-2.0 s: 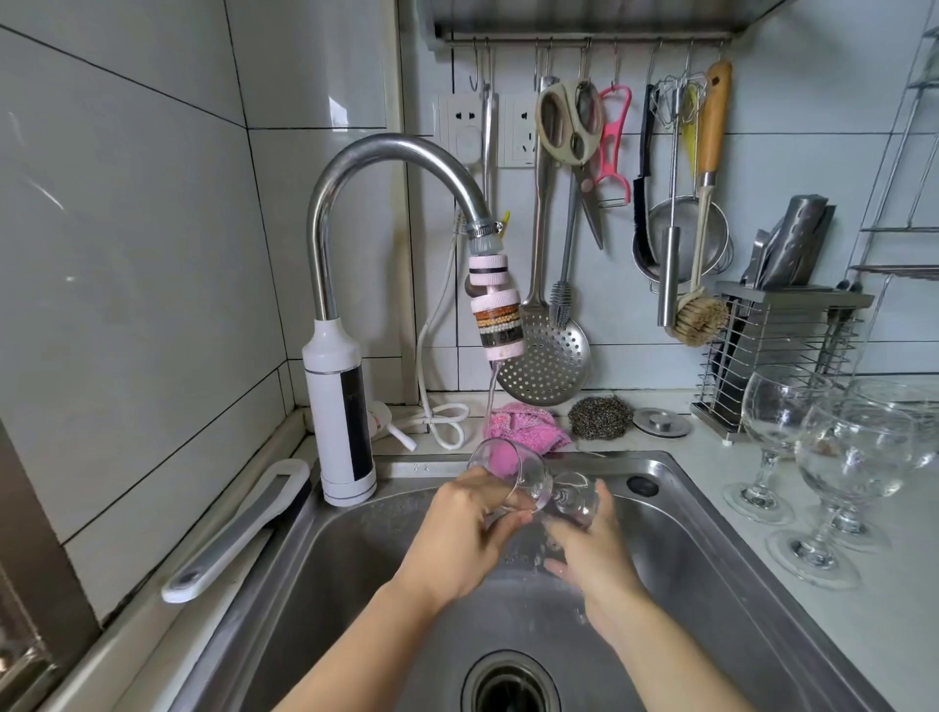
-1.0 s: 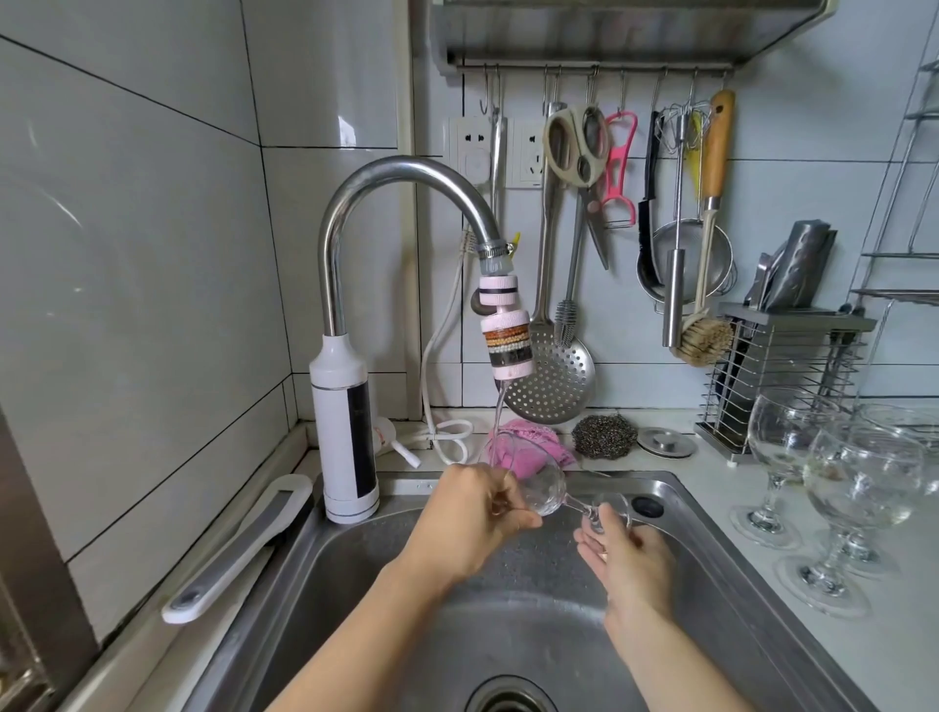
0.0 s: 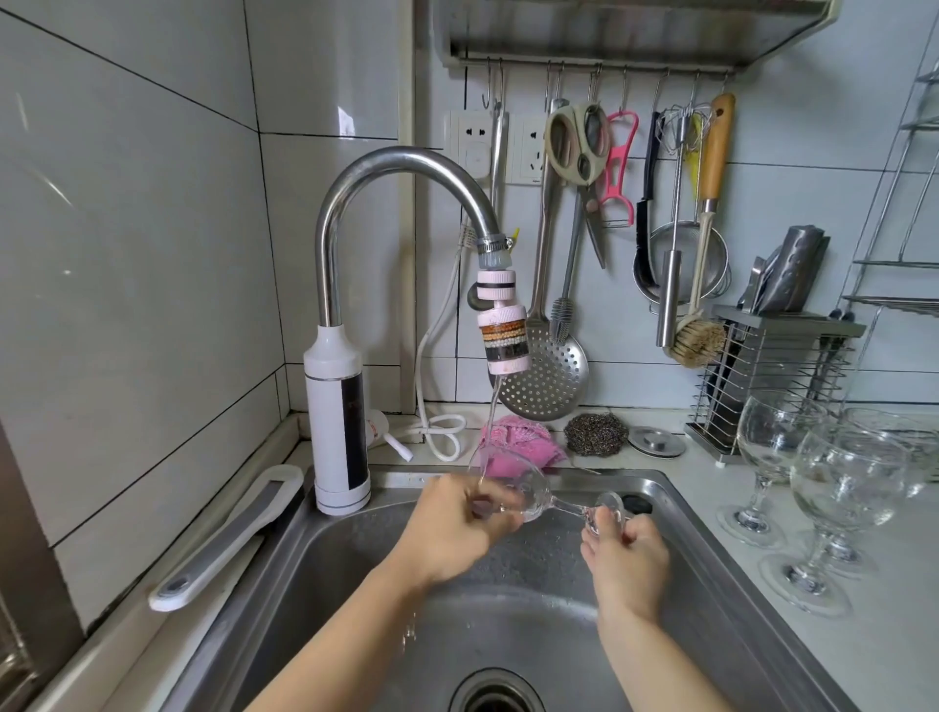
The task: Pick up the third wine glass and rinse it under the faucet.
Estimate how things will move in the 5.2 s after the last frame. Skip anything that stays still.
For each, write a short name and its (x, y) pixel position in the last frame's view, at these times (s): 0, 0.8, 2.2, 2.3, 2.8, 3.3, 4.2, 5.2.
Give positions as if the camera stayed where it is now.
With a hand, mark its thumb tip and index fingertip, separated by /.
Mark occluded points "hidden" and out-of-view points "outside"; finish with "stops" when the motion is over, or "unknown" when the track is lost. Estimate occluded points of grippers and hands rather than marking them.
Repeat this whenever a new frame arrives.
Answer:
left hand: (523, 516)/(523, 510) (529, 508)/(502, 517) (534, 509)/(512, 510) (537, 521)/(525, 522) (537, 526)/(538, 519) (529, 525)/(515, 517) (524, 528)/(498, 521) (530, 519)/(491, 507)
right hand: (598, 511)/(604, 541) (598, 510)/(604, 539) (596, 514)/(589, 513) (596, 514)/(590, 510) (607, 509)/(601, 503) (594, 525)/(587, 517) (597, 523)/(589, 507) (590, 528)/(589, 511)

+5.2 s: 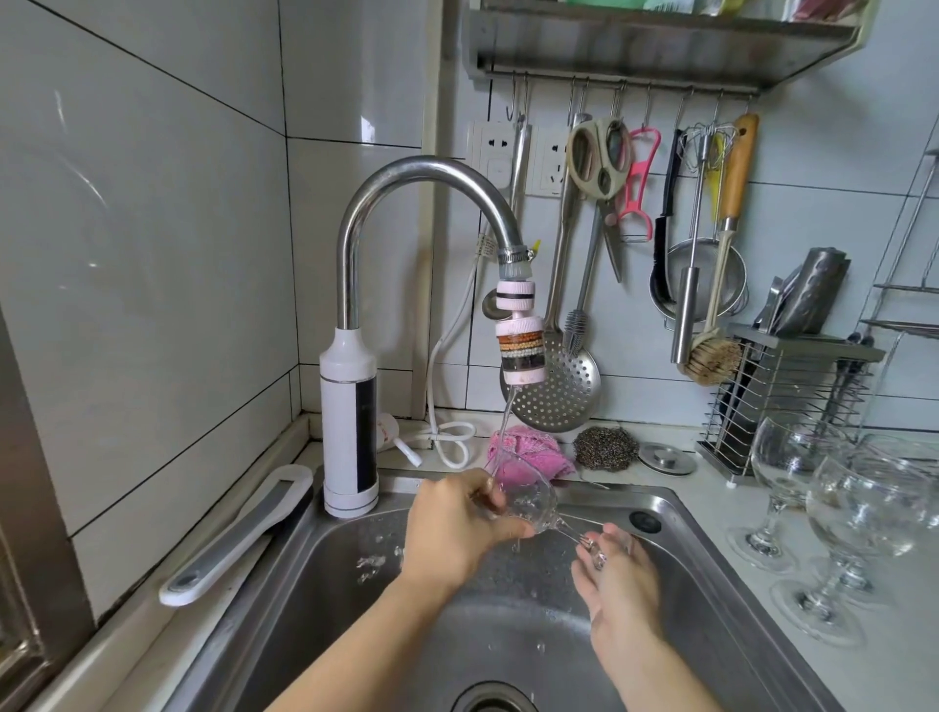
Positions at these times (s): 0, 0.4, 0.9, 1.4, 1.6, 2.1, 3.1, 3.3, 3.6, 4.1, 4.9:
clear stemmed wine glass: (540, 508) (535, 516) (536, 530) (535, 523) (539, 522) (540, 517) (539, 519) (537, 516) (544, 524) (541, 528) (535, 525)
left hand: (539, 532)/(501, 518) (525, 548)/(504, 534) (533, 547)/(526, 546) (532, 541)/(533, 529) (526, 550)/(517, 541) (523, 548)/(509, 536) (540, 547)/(532, 533) (531, 544)/(506, 533) (542, 537)/(537, 529) (542, 544)/(531, 530) (545, 540)/(516, 534)
right hand: (598, 543)/(597, 526) (595, 538)/(593, 527) (595, 544)/(592, 547) (594, 545)/(591, 545) (606, 548)/(598, 543) (608, 544)/(600, 537) (600, 542)/(594, 535) (601, 541)/(599, 531) (612, 549)/(610, 535) (598, 548)/(588, 548) (580, 550)/(576, 551)

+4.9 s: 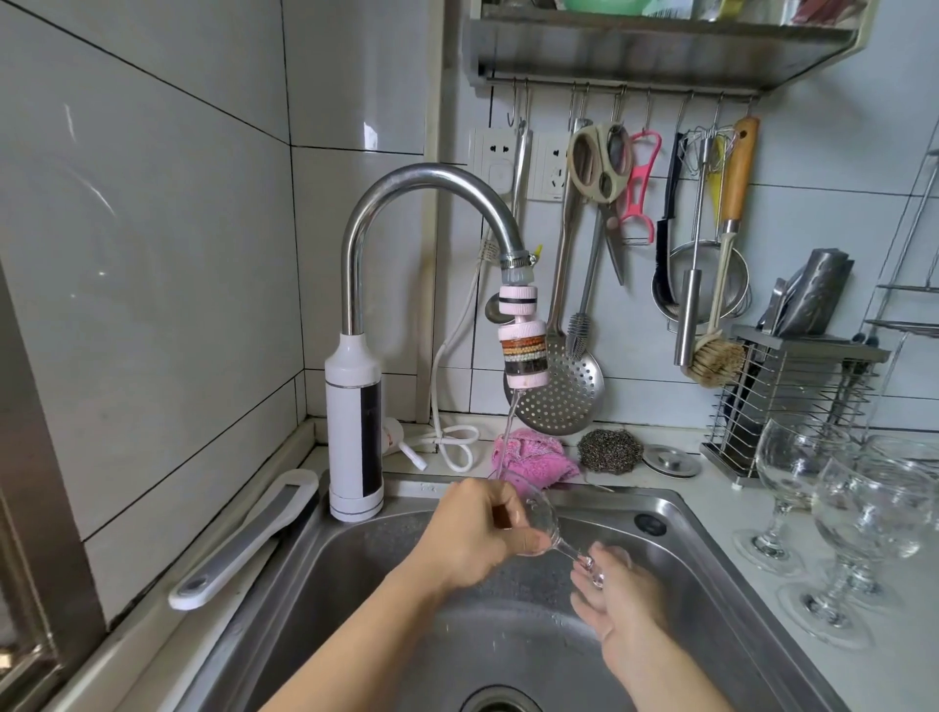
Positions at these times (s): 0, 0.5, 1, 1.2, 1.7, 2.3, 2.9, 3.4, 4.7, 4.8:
left hand: (550, 543)/(521, 537) (540, 537)/(530, 534) (538, 531)/(534, 527) (540, 527)/(506, 525) (549, 545)/(546, 549) (540, 546)/(522, 533) (541, 550)/(517, 530) (545, 535)/(534, 527) (537, 526)/(526, 520) (532, 503)/(528, 509)
right hand: (585, 553)/(581, 554) (598, 550)/(592, 544) (579, 548)/(577, 557) (588, 555)/(580, 560) (602, 553)/(594, 558) (609, 550)/(603, 550) (587, 551)/(578, 570) (596, 550)/(586, 551) (597, 560)/(596, 560) (595, 558)/(594, 556)

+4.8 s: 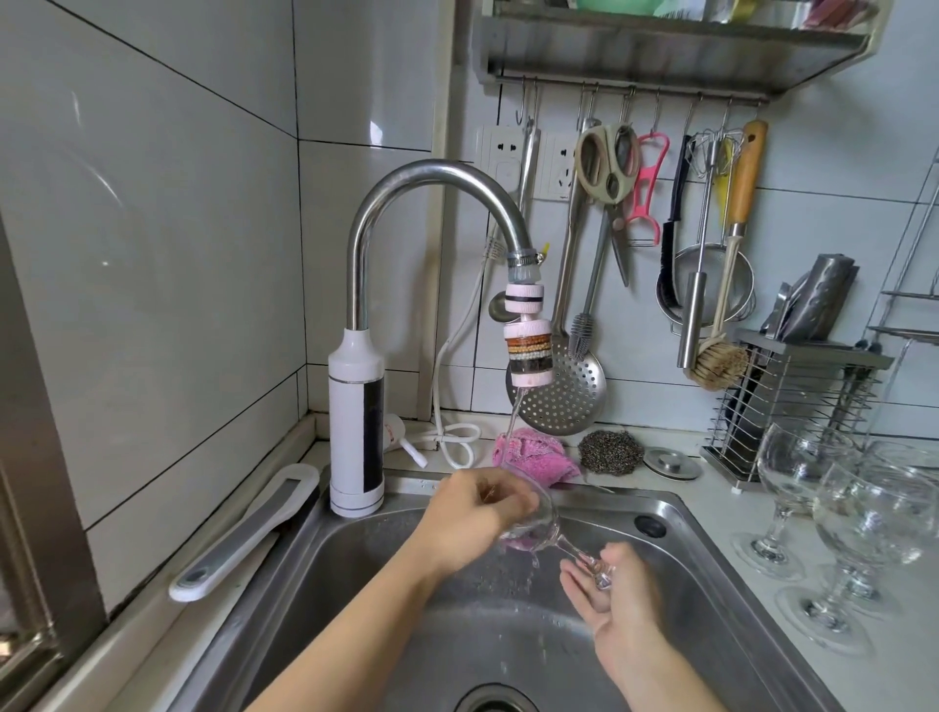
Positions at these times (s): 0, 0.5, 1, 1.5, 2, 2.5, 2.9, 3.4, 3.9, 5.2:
clear stemmed wine glass: (540, 526) (542, 524) (537, 532) (517, 540) (519, 530) (545, 530) (543, 534) (532, 545) stops
left hand: (533, 502)/(530, 508) (552, 504)/(527, 515) (518, 476)/(512, 498) (506, 479)/(514, 508) (494, 495)/(502, 497) (501, 523)/(520, 539) (495, 509)/(510, 540) (491, 532)/(513, 553) (488, 519)/(503, 553) (495, 537)/(500, 554)
right hand: (595, 558)/(594, 557) (589, 557)/(584, 560) (606, 566)/(602, 553) (528, 579)/(521, 603) (528, 560)/(550, 583) (571, 581)/(587, 594) (552, 553)/(573, 568) (550, 576)/(571, 585) (543, 574)/(566, 584) (536, 579)/(560, 568)

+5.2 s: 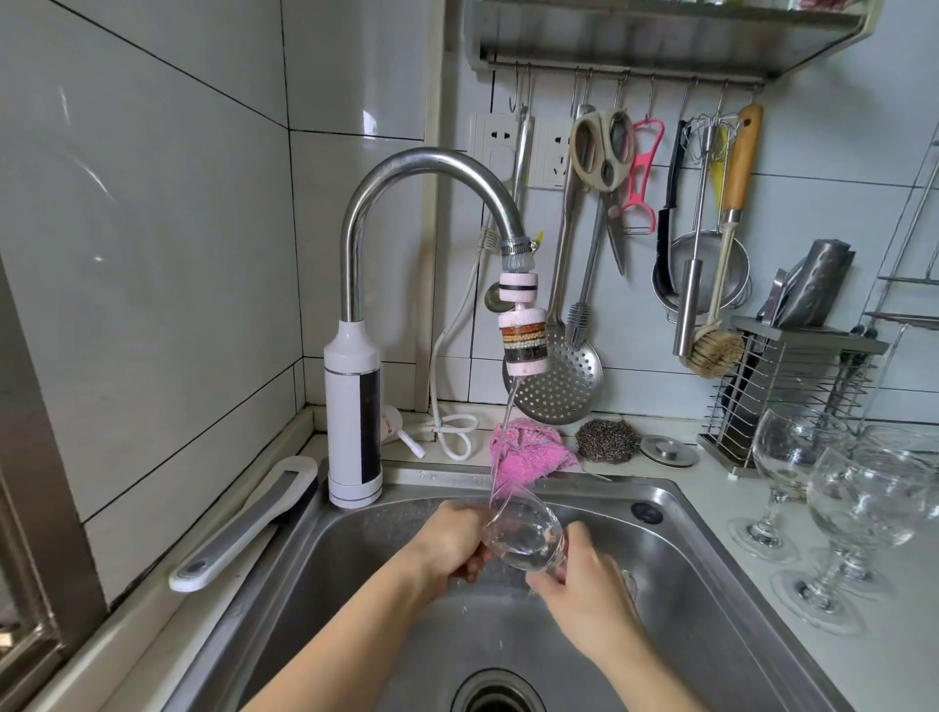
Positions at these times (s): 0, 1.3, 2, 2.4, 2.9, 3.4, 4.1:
clear stemmed wine glass: (530, 536) (525, 541) (522, 540) (520, 539) (527, 536) (514, 547) (489, 549)
left hand: (493, 525)/(498, 543) (482, 519)/(502, 538) (484, 522)/(504, 546) (484, 519)/(495, 550) (488, 515)/(497, 536) (498, 511)/(513, 524) (483, 466)/(456, 493)
right hand: (534, 566)/(557, 555) (538, 578)/(552, 557) (550, 569)/(550, 544) (549, 577)/(554, 550) (532, 574)/(555, 555) (525, 583)/(534, 560) (504, 599)/(508, 598)

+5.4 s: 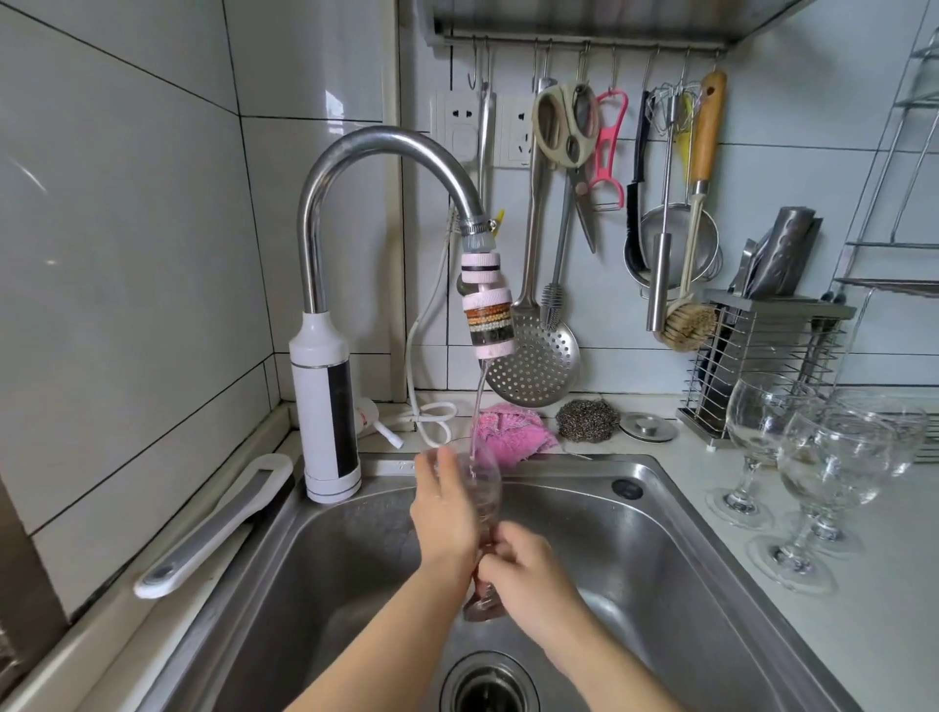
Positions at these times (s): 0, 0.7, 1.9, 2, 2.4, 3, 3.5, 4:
clear stemmed wine glass: (481, 511) (484, 495) (489, 510) (492, 502) (490, 502) (485, 503) (488, 489) (486, 488)
left hand: (447, 445)/(451, 452) (519, 464)/(473, 443) (496, 449)/(465, 442) (513, 458)/(469, 444) (518, 459)/(476, 437) (496, 445)/(471, 428) (529, 472)/(474, 429) (509, 452)/(470, 428)
right hand: (482, 568)/(473, 563) (490, 548)/(482, 568) (504, 552)/(490, 570) (504, 553)/(492, 568) (494, 540)/(487, 548) (476, 531)/(466, 549) (492, 544)/(481, 548) (493, 568)/(490, 564)

